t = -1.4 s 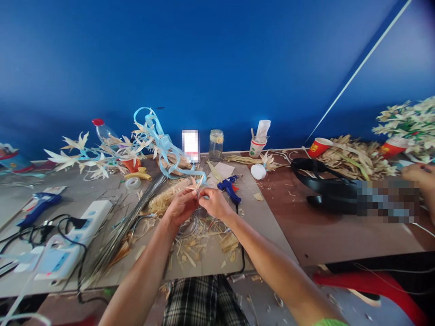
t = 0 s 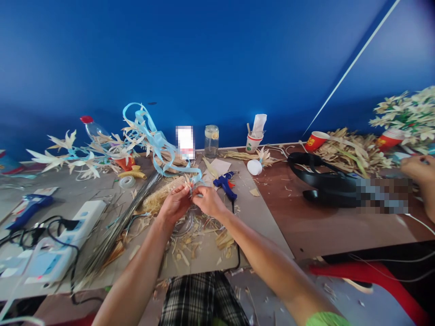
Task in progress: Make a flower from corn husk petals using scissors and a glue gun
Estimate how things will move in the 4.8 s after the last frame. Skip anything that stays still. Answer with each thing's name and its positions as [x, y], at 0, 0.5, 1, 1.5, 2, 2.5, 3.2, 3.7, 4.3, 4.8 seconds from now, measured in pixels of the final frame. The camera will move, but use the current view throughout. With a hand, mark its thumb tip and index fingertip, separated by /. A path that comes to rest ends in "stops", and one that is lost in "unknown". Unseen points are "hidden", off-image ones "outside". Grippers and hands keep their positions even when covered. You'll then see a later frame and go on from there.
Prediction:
corn husk flower on wire stem: [190, 186] [188, 184] [193, 180] [188, 182] [189, 183] [192, 184] [189, 186] [192, 187] [192, 189] [200, 194]
light blue ribbon strip: hidden hidden hidden hidden hidden [208, 202] [208, 209] [209, 210] [209, 212] [213, 216]
left hand: [190, 188]/[190, 187] [187, 188]/[190, 184] [193, 190]/[193, 188] [193, 190]/[191, 189] [193, 190]/[191, 190] [195, 191]/[193, 193] [193, 194]/[193, 192] [195, 195]/[195, 194] [196, 196]/[195, 196] [203, 201]/[201, 200]
right hand: [195, 198]/[192, 201] [194, 197]/[193, 199] [197, 192]/[193, 194] [194, 194]/[191, 197] [192, 195]/[192, 198] [202, 183]/[199, 177] [197, 191]/[196, 192] [204, 190]/[199, 179] [208, 184]/[202, 183] [202, 185]/[205, 187]

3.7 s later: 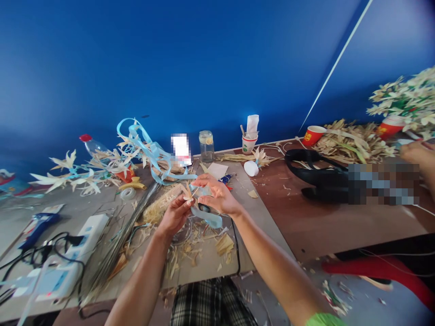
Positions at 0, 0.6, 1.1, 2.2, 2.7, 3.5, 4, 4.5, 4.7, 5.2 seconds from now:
corn husk flower on wire stem: [188, 195] [188, 197] [195, 202] [184, 191] stops
light blue ribbon strip: [207, 216] [206, 219] [210, 223] [208, 221] [208, 221] [189, 203] [190, 200] [189, 204] [188, 204] [207, 224]
left hand: [192, 203]/[191, 201] [192, 204]/[192, 203] [199, 209]/[198, 208] [188, 196]/[186, 197] [189, 197]/[189, 198] [188, 196]/[187, 197] [188, 200]/[189, 198] [187, 199]/[187, 199] [187, 201]/[187, 200] [183, 199]/[185, 198]
right hand: [198, 199]/[192, 188] [201, 193]/[196, 191] [196, 194]/[200, 195] [191, 205]/[191, 207] [195, 204]/[190, 206] [188, 206]/[188, 207] [191, 207]/[188, 209] stops

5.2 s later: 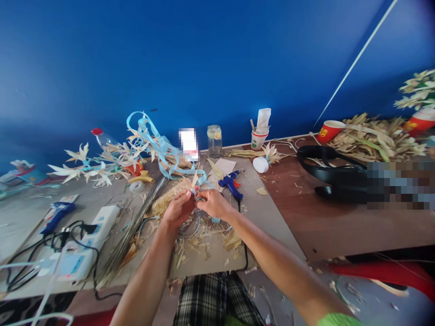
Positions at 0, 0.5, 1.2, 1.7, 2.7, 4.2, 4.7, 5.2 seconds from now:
light blue ribbon strip: [215, 219] [214, 220] [213, 221] [214, 218] [214, 222] [213, 214] [203, 200] [204, 199]
right hand: [200, 204]/[196, 207] [198, 206]/[196, 209] [195, 208]/[196, 211] [199, 203]/[200, 206] [194, 209]/[192, 212] [194, 203]/[199, 205] [203, 195]/[207, 195] [207, 190]/[211, 194]

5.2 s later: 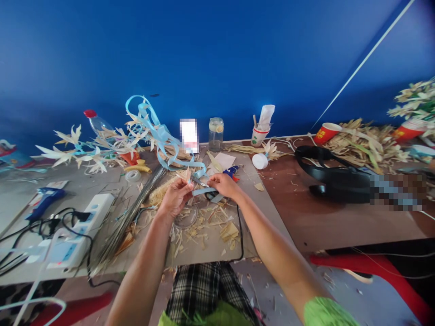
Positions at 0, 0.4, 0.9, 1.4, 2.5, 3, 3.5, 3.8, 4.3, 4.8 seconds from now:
light blue ribbon strip: [203, 191] [200, 196] [209, 189] [208, 188] [209, 190] [197, 191] hidden hidden hidden [194, 191]
blue glue gun with red trigger: [230, 174] [230, 174] [230, 174] [226, 179] [244, 177] [218, 194] [215, 197] stops
right hand: [207, 182]/[210, 187] [202, 188]/[204, 194] [213, 174]/[211, 172] [227, 175]/[233, 173] [241, 177]/[237, 174] [217, 200]/[218, 201] unknown

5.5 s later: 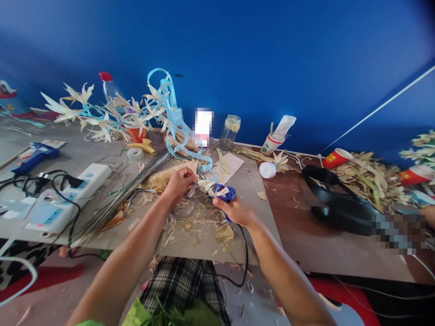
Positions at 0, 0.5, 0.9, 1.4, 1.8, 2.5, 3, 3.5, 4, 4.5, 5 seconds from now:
light blue ribbon strip: [201, 185] [203, 186] [210, 184] [210, 186] [201, 184] [202, 190] [198, 192] [195, 194] [191, 197] [208, 209] [210, 207]
blue glue gun with red trigger: [223, 193] [230, 192] [246, 179] [241, 184] [236, 187] stops
left hand: [202, 176]/[193, 179] [201, 175]/[191, 178] [200, 175]/[190, 175] [201, 175]/[191, 176] [200, 174]/[191, 176] [204, 181]/[195, 186] [202, 183]/[193, 188] [201, 180]/[194, 185] [200, 177]/[195, 184] [204, 178]/[196, 186] [206, 179]/[199, 185]
right hand: [214, 200]/[212, 199] [221, 194]/[219, 196] [236, 181]/[242, 185] [224, 178]/[223, 175] [205, 185]/[208, 190] [204, 190]/[207, 194] [196, 195]/[197, 198] [195, 197]/[195, 203] [188, 211]/[195, 212] [196, 192]/[200, 194] [204, 181]/[205, 188]

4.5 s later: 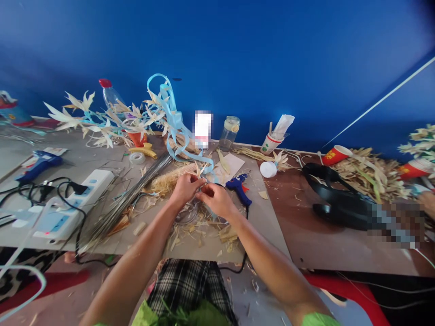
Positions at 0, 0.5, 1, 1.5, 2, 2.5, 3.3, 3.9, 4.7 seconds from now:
left hand: [206, 180]/[198, 188] [208, 181]/[201, 187] [209, 182]/[201, 187] [208, 185]/[200, 188] [208, 184]/[204, 191] [208, 183]/[200, 189] [204, 183]/[205, 183] stops
right hand: [198, 194]/[202, 196] [206, 183]/[207, 190] [202, 197]/[207, 193] [198, 194]/[203, 196] [200, 195]/[201, 195] [198, 191]/[202, 195] [202, 190]/[208, 193] stops

